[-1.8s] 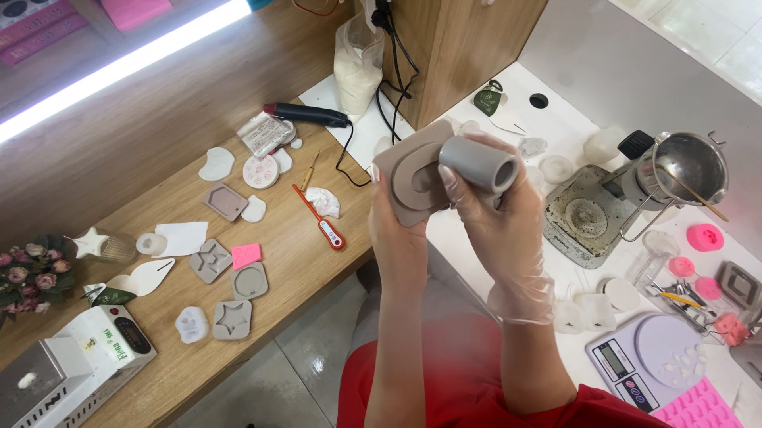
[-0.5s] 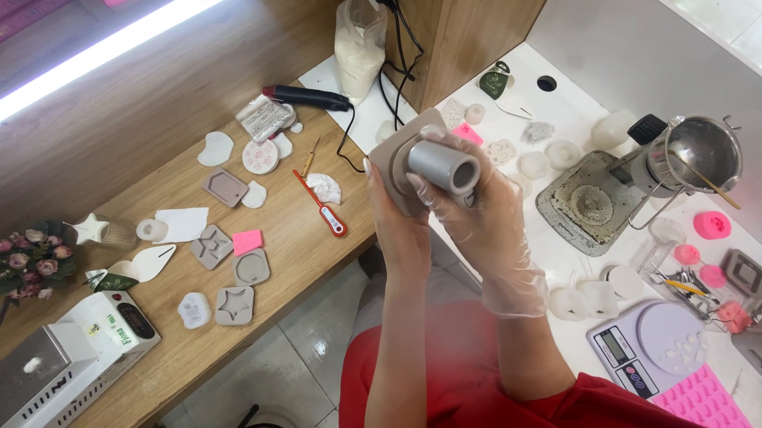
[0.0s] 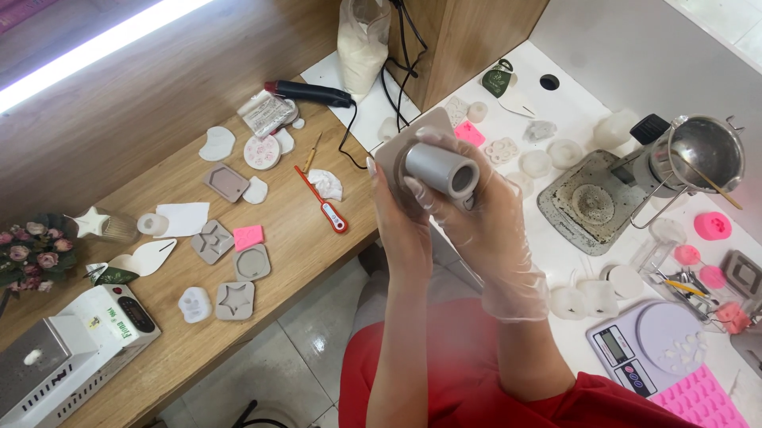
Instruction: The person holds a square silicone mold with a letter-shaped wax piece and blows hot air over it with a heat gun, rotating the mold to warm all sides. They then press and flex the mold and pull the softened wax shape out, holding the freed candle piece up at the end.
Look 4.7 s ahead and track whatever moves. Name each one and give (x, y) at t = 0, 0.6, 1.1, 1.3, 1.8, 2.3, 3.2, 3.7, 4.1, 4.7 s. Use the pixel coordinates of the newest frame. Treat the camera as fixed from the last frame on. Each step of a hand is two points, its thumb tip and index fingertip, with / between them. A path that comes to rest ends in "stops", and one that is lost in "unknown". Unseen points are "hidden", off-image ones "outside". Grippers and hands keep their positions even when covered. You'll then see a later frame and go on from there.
grey square silicone mold with oval recess: (412, 160) (403, 156) (396, 157) (397, 155) (437, 169) (487, 166) (454, 167) (420, 173) (406, 169) (387, 179)
grey handheld heat gun: (443, 174) (434, 179) (438, 185) (436, 183) (502, 179) (514, 193) (497, 199) (474, 199) (465, 200) (448, 189)
left hand: (375, 162)/(398, 144) (357, 170)/(374, 145) (343, 169)/(369, 143) (347, 168)/(375, 143) (418, 174)/(431, 163) (456, 174)/(466, 158) (425, 179)/(448, 168) (396, 182)/(406, 162) (383, 182)/(388, 159) (365, 182)/(353, 164)
right hand: (399, 185)/(426, 138) (393, 195)/(415, 144) (397, 205)/(409, 153) (398, 203)/(410, 154) (480, 195)/(507, 142) (500, 217)/(528, 164) (471, 224)/(489, 168) (452, 224)/(454, 169) (438, 223)/(437, 178) (418, 204)/(426, 158)

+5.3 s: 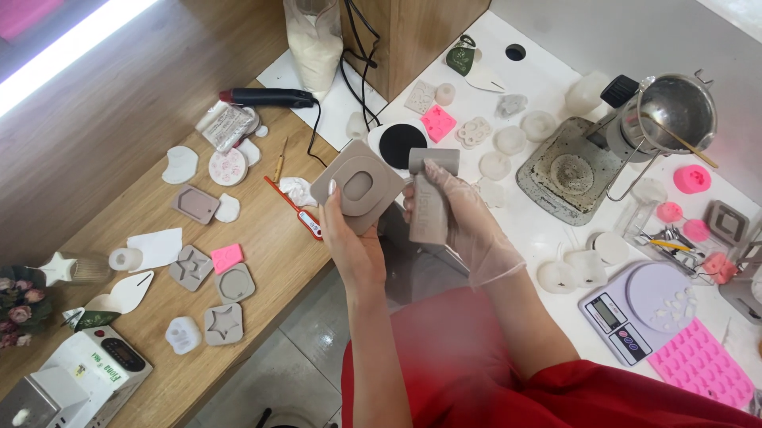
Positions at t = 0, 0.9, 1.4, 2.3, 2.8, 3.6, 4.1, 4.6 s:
grey square silicone mold with oval recess: (357, 185) (366, 187) (390, 200) (452, 185) (472, 181) (426, 195) (392, 202) (345, 205)
grey handheld heat gun: (431, 187) (416, 181) (466, 195) (510, 186) (521, 197) (471, 219) (434, 215) (399, 213)
left hand: (335, 190)/(322, 179) (348, 187)/(337, 176) (369, 189)/(360, 183) (431, 177)/(437, 169) (454, 169)/(456, 164) (440, 198)/(403, 185) (398, 207)/(369, 189) (361, 209)/(327, 191)
right hand: (428, 162)/(414, 178) (407, 196)/(418, 186) (447, 211)/(471, 197) (501, 213)/(510, 187) (506, 219)/(517, 199) (469, 229)/(473, 218) (427, 237)/(437, 218) (390, 238)/(403, 217)

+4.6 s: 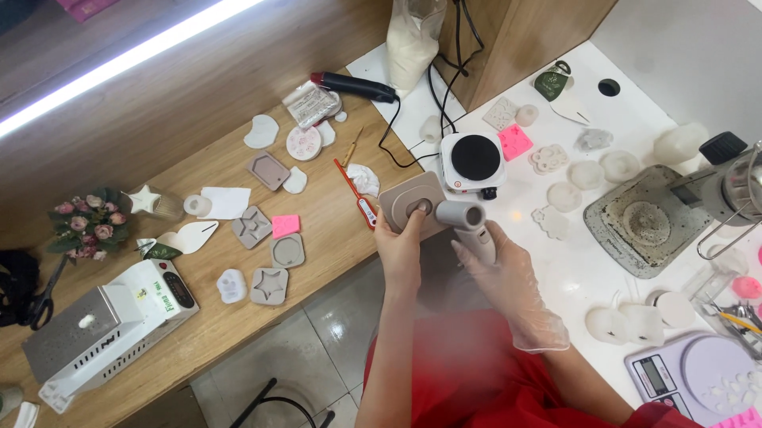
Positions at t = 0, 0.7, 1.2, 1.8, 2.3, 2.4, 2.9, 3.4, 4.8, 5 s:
grey square silicone mold with oval recess: (414, 206) (406, 210) (401, 210) (397, 212) (393, 215) (392, 213) (392, 213) (393, 213) (406, 213) (408, 215)
grey handheld heat gun: (468, 225) (459, 224) (450, 242) (444, 228) (426, 241) (438, 229) (428, 239) (450, 223) (443, 252) (459, 225)
left hand: (430, 213)/(399, 189) (418, 213)/(386, 195) (414, 213)/(390, 197) (408, 216)/(382, 202) (401, 215)/(374, 202) (401, 216)/(375, 202) (402, 215)/(372, 202) (401, 214)/(376, 199) (409, 214)/(382, 200) (403, 212)/(385, 198)
right hand: (455, 246)/(469, 230) (446, 249)/(460, 230) (444, 264)/(451, 244) (438, 252)/(448, 231) (423, 264)/(431, 239) (430, 252)/(442, 232) (421, 262)/(428, 235) (437, 249)/(449, 223) (438, 276)/(445, 245) (445, 252)/(460, 230)

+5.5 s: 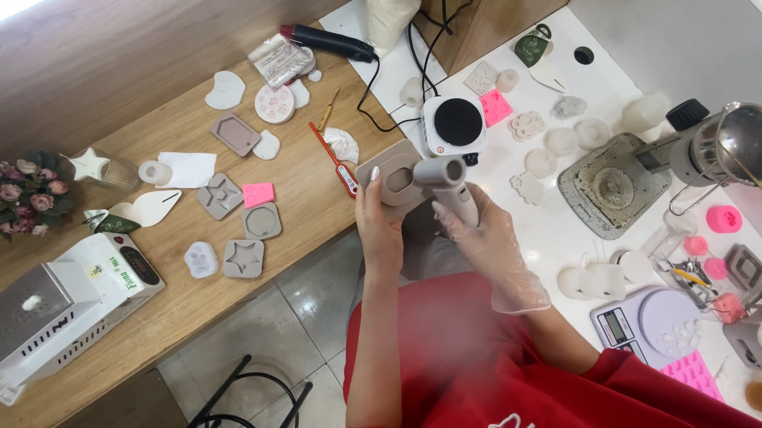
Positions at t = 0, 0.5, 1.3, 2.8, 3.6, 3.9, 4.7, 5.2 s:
grey square silicone mold with oval recess: (394, 180) (397, 178) (395, 181) (392, 198) (388, 201) (402, 204) (550, 231) (561, 226)
grey handheld heat gun: (448, 183) (442, 216) (446, 193) (434, 176) (423, 206) (436, 204) (596, 231) (596, 240)
left hand: (376, 178)/(368, 163) (380, 175)/(374, 161) (377, 181)/(370, 167) (373, 192)/(372, 179) (377, 195)/(375, 184) (393, 193)/(388, 186) (536, 206)/(522, 214) (558, 225)/(528, 220)
right hand: (431, 209)/(447, 192) (430, 244)/(441, 217) (429, 215)/(445, 203) (423, 198)/(438, 178) (416, 231)/(436, 205) (427, 231)/(448, 204) (585, 249)/(592, 240) (591, 251)/(599, 246)

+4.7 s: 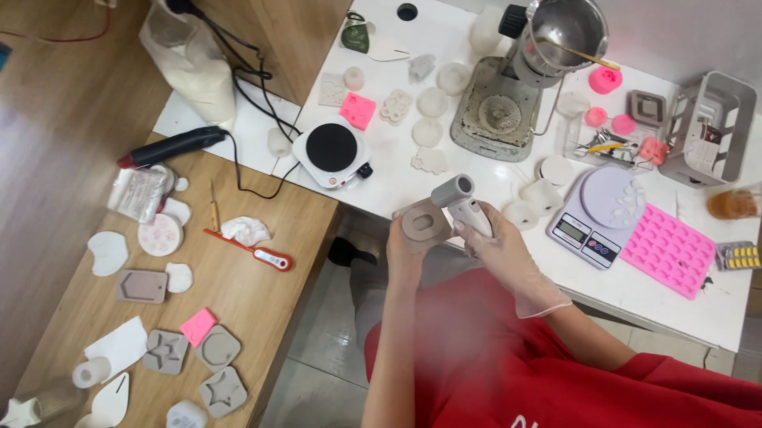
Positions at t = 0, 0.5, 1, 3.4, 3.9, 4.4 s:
grey square silicone mold with oval recess: (421, 224) (441, 201) (441, 186) (451, 199) stops
grey handheld heat gun: (461, 201) (476, 196) (466, 194) (470, 223) stops
left hand: (399, 205)/(403, 207) (440, 198)/(420, 200) (438, 187)/(421, 186) unknown
right hand: (456, 226)/(465, 207) (473, 213)/(483, 198) (464, 209)/(469, 200) (480, 216)/(469, 231) (479, 215)/(468, 230) (487, 222)/(469, 233)

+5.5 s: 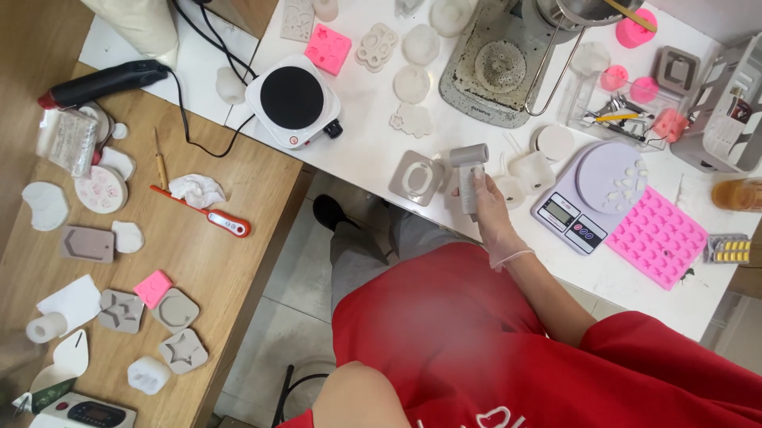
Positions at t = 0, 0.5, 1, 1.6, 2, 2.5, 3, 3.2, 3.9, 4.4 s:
grey square silicone mold with oval recess: (417, 177) (413, 178) (371, 160) (361, 160) stops
grey handheld heat gun: (468, 174) (449, 164) (402, 133) (454, 133) (458, 136) (451, 153) (453, 151) (446, 159) (454, 157) (452, 144)
white scalloped translucent mold: (411, 120) (411, 120) (411, 120) (417, 117) (429, 136) (432, 139) stops
right hand: (478, 173)/(468, 176) (460, 160)/(450, 164) (407, 133)/(406, 135) (444, 146)/(459, 137) (445, 146)/(459, 139) (438, 162)/(453, 152) (441, 157)/(457, 152) (436, 169)/(448, 162) (442, 170)/(453, 161) (436, 148)/(453, 148)

